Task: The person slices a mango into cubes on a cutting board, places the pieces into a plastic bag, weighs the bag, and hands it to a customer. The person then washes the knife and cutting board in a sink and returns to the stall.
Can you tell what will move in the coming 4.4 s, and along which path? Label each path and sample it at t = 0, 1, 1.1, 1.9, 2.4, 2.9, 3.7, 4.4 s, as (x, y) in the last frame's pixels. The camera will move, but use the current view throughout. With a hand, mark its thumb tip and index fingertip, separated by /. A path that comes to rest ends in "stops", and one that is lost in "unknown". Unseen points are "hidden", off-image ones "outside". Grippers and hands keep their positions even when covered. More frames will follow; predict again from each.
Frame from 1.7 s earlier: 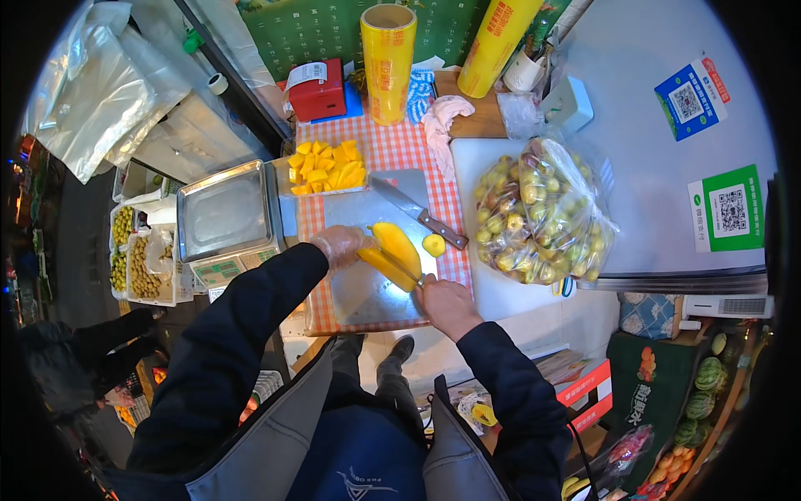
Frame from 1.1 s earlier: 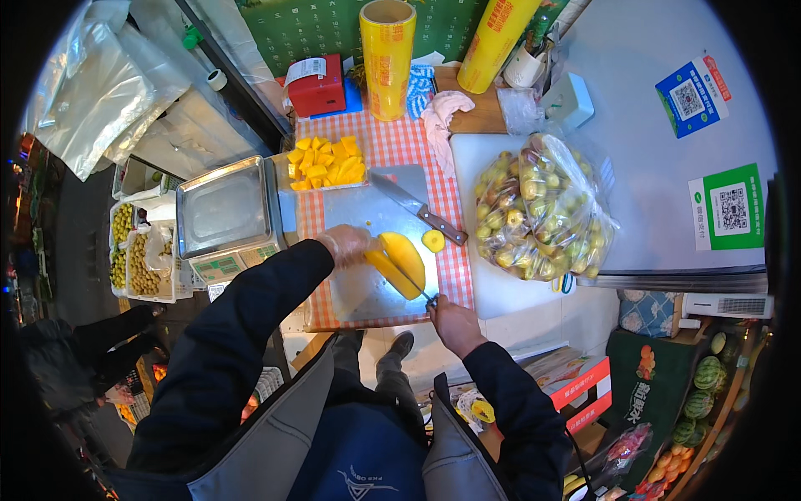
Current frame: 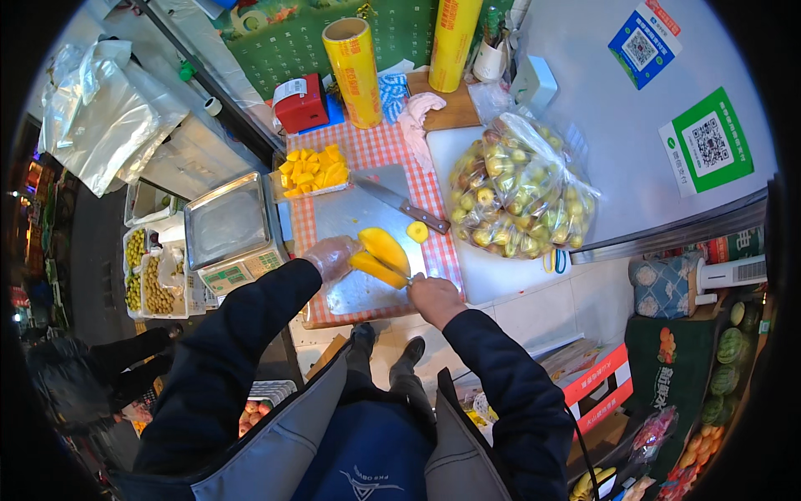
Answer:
small fruit knife: (399, 273) (392, 264) (391, 265) (390, 262) (406, 264) (407, 284) (416, 293) (392, 295)
narrow mango slice: (377, 269) (377, 269) (376, 269) (383, 275) (374, 281) (374, 274) (367, 282) (368, 285)
left hand: (360, 257)/(361, 255) (358, 257)/(356, 255) (357, 260)/(353, 256) (359, 280)/(363, 267) (350, 294)/(354, 275) (346, 274)/(352, 261) (351, 299)/(349, 279) (356, 306)/(353, 290)
right hand: (420, 291)/(423, 288) (413, 283)/(416, 282) (412, 283)/(415, 282) (412, 275)/(414, 275) (417, 277)/(427, 275) (429, 295)/(432, 293) (418, 313)/(430, 315) (390, 301)/(396, 319)

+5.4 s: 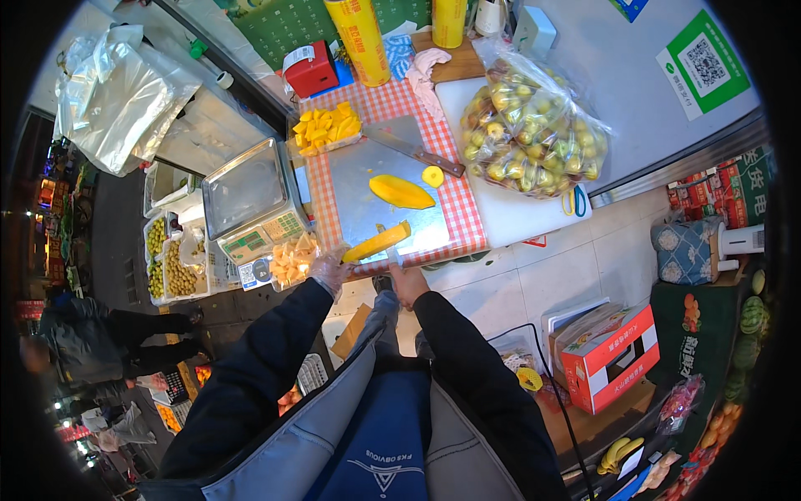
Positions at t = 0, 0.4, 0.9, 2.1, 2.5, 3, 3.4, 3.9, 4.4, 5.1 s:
small fruit knife: (393, 257) (387, 261) (404, 251) (377, 270) (378, 277) (371, 277) (360, 260) (376, 195) (347, 154) (346, 140)
narrow mango slice: (377, 243) (376, 243) (396, 233) (385, 236) (398, 232) (376, 238) (327, 216) (304, 193) (311, 165) (315, 145)
left hand: (354, 264)/(349, 251) (352, 264)/(348, 249) (376, 253)/(372, 241) (367, 259)/(362, 243) (398, 244)/(391, 226) (387, 243)/(377, 228) (340, 209)/(343, 208) (296, 175)/(326, 165) (309, 160)/(331, 145) (311, 140)/(333, 130)
right hand: (391, 261)/(399, 285) (384, 268)/(391, 293) (401, 255)/(406, 279) (373, 277)/(377, 303) (371, 281)/(376, 301) (365, 277)/(368, 302) (361, 270)/(362, 289) (376, 202)/(388, 194) (345, 161)/(363, 162) (346, 147)/(365, 147)

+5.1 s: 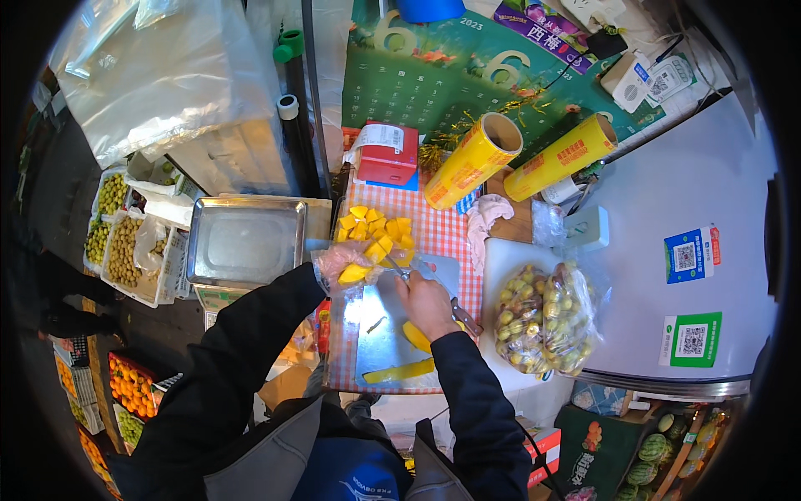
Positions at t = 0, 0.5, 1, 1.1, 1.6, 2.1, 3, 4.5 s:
small fruit knife: (398, 268) (391, 266) (391, 274) (395, 276) (403, 256) (476, 278) (465, 375) (419, 376)
narrow mango slice: (367, 261) (365, 259) (372, 259) (373, 259) (378, 245) hidden hidden hidden
wide mango slice: (416, 336) (416, 336) (416, 336) (416, 336) (416, 336) (416, 336) (428, 336) (403, 364)
left hand: (369, 258)/(388, 249) (353, 220)/(387, 230) (348, 219)/(393, 224) (347, 219)/(394, 223) (354, 220)/(386, 215) (342, 229)/(375, 226) (410, 333)/(418, 317) (389, 378)/(392, 352)
right hand: (399, 280)/(413, 283) (391, 276)/(406, 281) (392, 284)/(408, 290) (395, 284)/(410, 291) (402, 270)/(416, 276) (480, 302)/(486, 314) (470, 395)/(473, 399) (417, 383)/(417, 401)

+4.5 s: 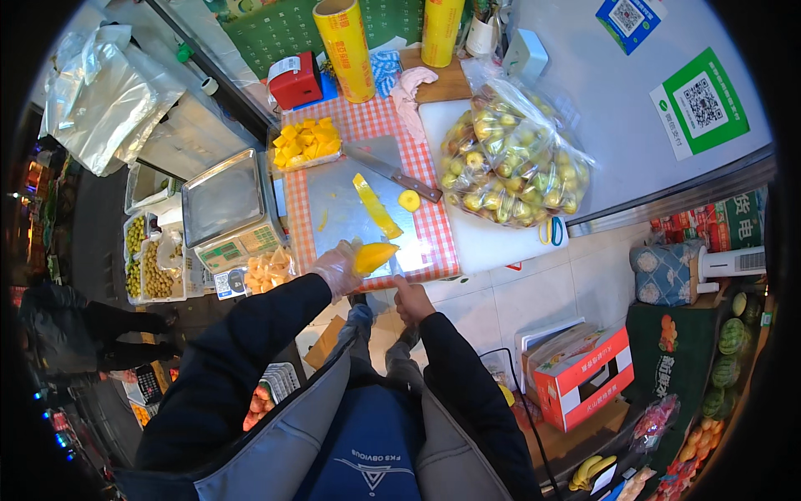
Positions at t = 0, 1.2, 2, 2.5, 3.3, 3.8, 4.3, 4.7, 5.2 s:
small fruit knife: (396, 267) (375, 280) (364, 282) (352, 280) (341, 277) (334, 274) (308, 264) (333, 252) (330, 242)
wide mango slice: (373, 257) (370, 258) (369, 258) (369, 257) (360, 243) (311, 235) (313, 241) stops
left hand: (362, 275)/(359, 248) (344, 277)/(339, 254) (342, 274)/(337, 254) (337, 276)/(337, 257) (363, 263)/(357, 234) (299, 214)/(312, 213) (292, 220)/(319, 221) (299, 216)/(322, 219) (305, 213)/(329, 220)
right hand: (396, 276)/(402, 298) (375, 281)/(377, 309) (363, 281)/(364, 308) (352, 284)/(352, 310) (341, 285)/(340, 307) (338, 279)/(332, 302) (338, 277)/(342, 256) (357, 267)/(361, 247) (354, 257)/(361, 240)

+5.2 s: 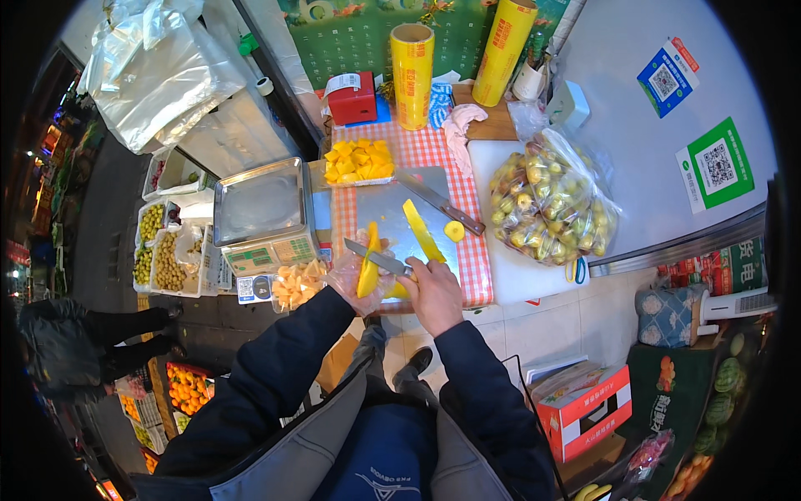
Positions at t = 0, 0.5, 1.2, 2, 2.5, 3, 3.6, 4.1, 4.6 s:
small fruit knife: (384, 262) (427, 262) (379, 283) (414, 270) (420, 267) (434, 267) (412, 236) (377, 183) (373, 179)
wide mango slice: (369, 261) (369, 268) (376, 268) (377, 270) (382, 275) (376, 273) (349, 241) (343, 180) (350, 180)
left hand: (361, 231)/(384, 241) (359, 236)/(384, 243) (373, 241)/(386, 244) (376, 243)/(389, 250) (383, 249)/(393, 258) (379, 245)/(391, 260) (346, 221)/(365, 221) (340, 158)/(356, 159) (343, 156)/(360, 159)
right hand: (406, 279)/(414, 264) (432, 279)/(443, 287) (401, 302)/(408, 282) (425, 292)/(433, 281) (426, 278)/(434, 268) (437, 283)/(445, 277) (415, 254)/(423, 248) (377, 191)/(389, 192) (369, 185)/(382, 188)

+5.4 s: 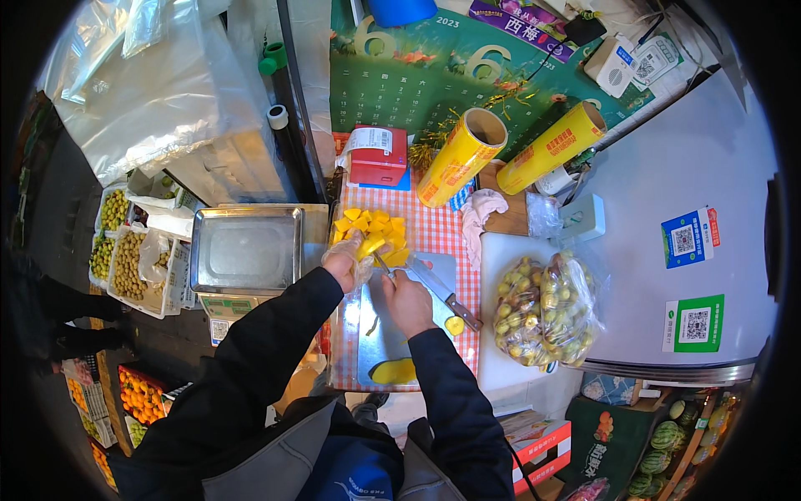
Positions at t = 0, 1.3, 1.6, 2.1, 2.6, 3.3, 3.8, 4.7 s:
small fruit knife: (386, 268) (386, 275) (401, 264) (422, 242) (445, 297) (433, 357) (405, 385) (428, 384)
narrow mango peel strip: (427, 331) (427, 331) (427, 331) (427, 331) (427, 331) (418, 345) (416, 345) (403, 327)
wide mango peel: (394, 371) (394, 371) (394, 371) (394, 371) (394, 371) (394, 371) (409, 353) (398, 334)
round mango end piece: (454, 324) (454, 324) (454, 324) (454, 324) (454, 324) (406, 328) (402, 326) hidden
left hand: (357, 229)/(370, 228) (358, 237)/(369, 235) (361, 235)/(375, 231) (342, 245)/(355, 243) (372, 302)/(377, 303) (388, 336)/(391, 320) (409, 361)/(416, 333) (399, 328)/(393, 317)
right hand: (385, 279)/(396, 282) (389, 287)/(399, 288) (400, 272)/(411, 274) (424, 254)/(431, 256) (457, 321)/(461, 313) (443, 368)/(445, 368) (408, 403)/(396, 402) (425, 399)/(414, 402)

